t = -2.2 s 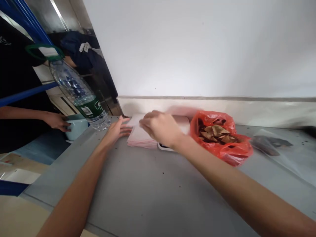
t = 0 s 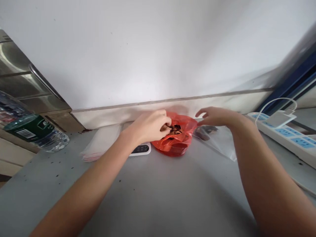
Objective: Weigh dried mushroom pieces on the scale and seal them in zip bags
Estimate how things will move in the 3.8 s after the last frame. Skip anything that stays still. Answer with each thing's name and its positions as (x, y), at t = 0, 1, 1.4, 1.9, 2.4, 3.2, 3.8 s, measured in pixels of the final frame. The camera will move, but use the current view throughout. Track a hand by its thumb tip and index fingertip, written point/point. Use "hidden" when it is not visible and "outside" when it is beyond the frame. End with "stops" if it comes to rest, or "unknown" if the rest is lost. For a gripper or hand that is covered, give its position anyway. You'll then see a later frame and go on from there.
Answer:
clear zip bag: (217, 140) (194, 134) (177, 130) (146, 123) (137, 133) (136, 137) (134, 141)
dark dried mushroom pieces: (205, 132) (178, 127) (159, 123) (132, 122) (131, 128) (129, 139) (127, 147)
left hand: (165, 126)/(165, 131) (172, 119)/(176, 115) (153, 109)/(154, 103) (130, 118)/(129, 109) (148, 133)/(142, 138) (140, 134)/(134, 143) (143, 136)/(143, 142)

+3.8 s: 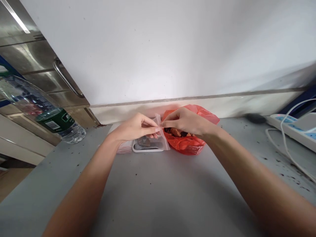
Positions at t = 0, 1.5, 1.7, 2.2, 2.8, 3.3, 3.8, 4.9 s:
clear zip bag: (152, 136) (156, 129) (157, 119) (168, 105) (189, 104) (207, 81) (178, 114) (116, 135)
dark dried mushroom pieces: (146, 141) (148, 136) (146, 120) (150, 102) (186, 113) hidden hidden hidden
left hand: (162, 131)/(161, 137) (156, 116)/(155, 121) (142, 101)/(143, 99) (153, 98)/(154, 102) (186, 87)/(188, 97) (195, 61)/(196, 69) (158, 99)/(152, 111) (105, 131)/(110, 132)
right hand: (160, 127)/(174, 132) (163, 141)/(155, 125) (166, 130)/(156, 102) (197, 114)/(188, 103) (209, 117)/(198, 111) (210, 109)/(205, 110) (190, 106)/(204, 107) (112, 154)/(114, 153)

